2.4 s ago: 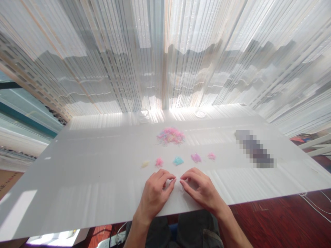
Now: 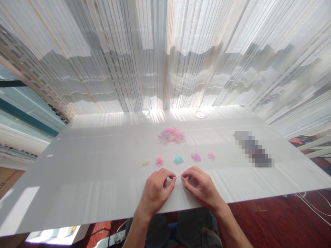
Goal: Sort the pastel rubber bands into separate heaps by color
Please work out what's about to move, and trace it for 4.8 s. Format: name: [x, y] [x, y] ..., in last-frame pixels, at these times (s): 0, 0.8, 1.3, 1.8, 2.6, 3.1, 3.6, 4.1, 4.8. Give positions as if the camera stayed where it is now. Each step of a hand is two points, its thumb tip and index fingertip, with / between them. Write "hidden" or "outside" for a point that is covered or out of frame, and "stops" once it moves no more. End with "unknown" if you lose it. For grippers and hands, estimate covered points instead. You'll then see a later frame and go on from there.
purple rubber band: [179, 177] [179, 177] [187, 170] [199, 159] [200, 158] [199, 159] hidden hidden hidden
left hand: [174, 179]/[175, 179] [174, 178]/[176, 180] [173, 177]/[175, 178] [173, 177]/[175, 180] [173, 177]/[175, 180] [173, 178]/[175, 180] [173, 177]/[174, 180] [169, 166]/[171, 167] [164, 134]/[166, 136]
right hand: [184, 177]/[182, 178] [185, 177]/[182, 179] [191, 171]/[189, 173] [201, 160]/[200, 162] [201, 158]/[201, 160] [202, 160]/[200, 160] [203, 163]/[198, 159] [201, 166]/[195, 164] [200, 168]/[194, 167]

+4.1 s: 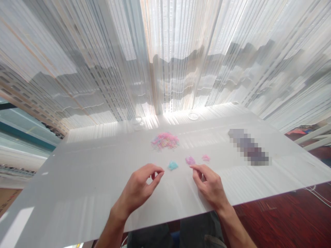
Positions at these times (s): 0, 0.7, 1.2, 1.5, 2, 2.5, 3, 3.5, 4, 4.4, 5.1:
small tangle of pastel rubber bands: hidden hidden [159, 138] [160, 138] [170, 167] [177, 185] [175, 186] stops
left hand: [161, 174]/[163, 175] [158, 141]/[160, 142] [158, 138]/[159, 140] [160, 137]/[159, 140] [166, 167]/[168, 168] [173, 189]/[176, 188] [170, 191]/[173, 187] [171, 189]/[174, 188] [171, 189]/[174, 188] [170, 188]/[173, 187] [171, 192]/[174, 192]
right hand: [195, 170]/[189, 169] [194, 173]/[188, 172] [194, 173]/[187, 172] [193, 173]/[187, 172] [192, 175]/[186, 174] [184, 187]/[180, 183] [182, 188]/[178, 187] stops

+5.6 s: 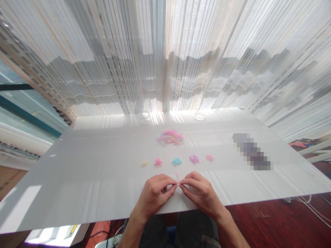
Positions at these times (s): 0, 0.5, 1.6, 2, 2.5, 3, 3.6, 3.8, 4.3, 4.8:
light blue rubber band: hidden hidden hidden [174, 178] [171, 173] [176, 161] hidden hidden hidden hidden
left hand: [175, 185]/[178, 186] [174, 184]/[176, 186] [174, 183]/[175, 186] [172, 180]/[173, 182] [168, 175]/[170, 175] [173, 162]/[174, 162] [172, 176]/[174, 173] [172, 175]/[176, 171] [175, 176]/[177, 175] [175, 176]/[177, 176]
right hand: [183, 185]/[179, 184] [184, 183]/[180, 184] [184, 181]/[181, 183] [186, 179]/[183, 180] [188, 177]/[182, 176] [190, 177]/[184, 175] [187, 178]/[183, 177] [185, 179]/[181, 178] stops

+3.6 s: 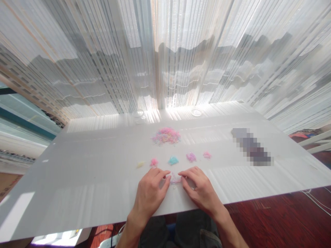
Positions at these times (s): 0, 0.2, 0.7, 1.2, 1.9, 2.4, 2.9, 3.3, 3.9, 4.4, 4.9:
left hand: [168, 177]/[170, 173] [168, 175]/[172, 171] [171, 176]/[173, 175] [171, 176]/[173, 176] [173, 179]/[175, 179] [175, 180]/[176, 175] [174, 179]/[176, 179] [173, 179]/[176, 178] [173, 180]/[175, 180] stops

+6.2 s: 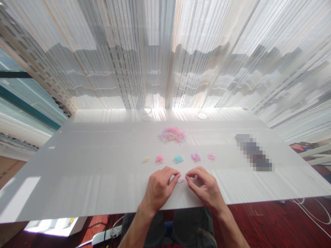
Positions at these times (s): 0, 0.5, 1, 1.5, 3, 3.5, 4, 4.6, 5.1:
purple rubber band: [185, 176] [200, 158] [200, 158] hidden hidden hidden hidden hidden hidden
left hand: [178, 175]/[179, 177] [177, 175]/[178, 170] [177, 175]/[179, 172] [175, 182]/[178, 176] [174, 178]/[176, 179] [174, 178]/[176, 179] [175, 181]/[178, 181] stops
right hand: [187, 176]/[187, 179] [202, 157]/[202, 159] [202, 159]/[201, 159] [186, 178]/[181, 177] [185, 178]/[183, 179] [184, 179]/[182, 175] [181, 180]/[178, 178] stops

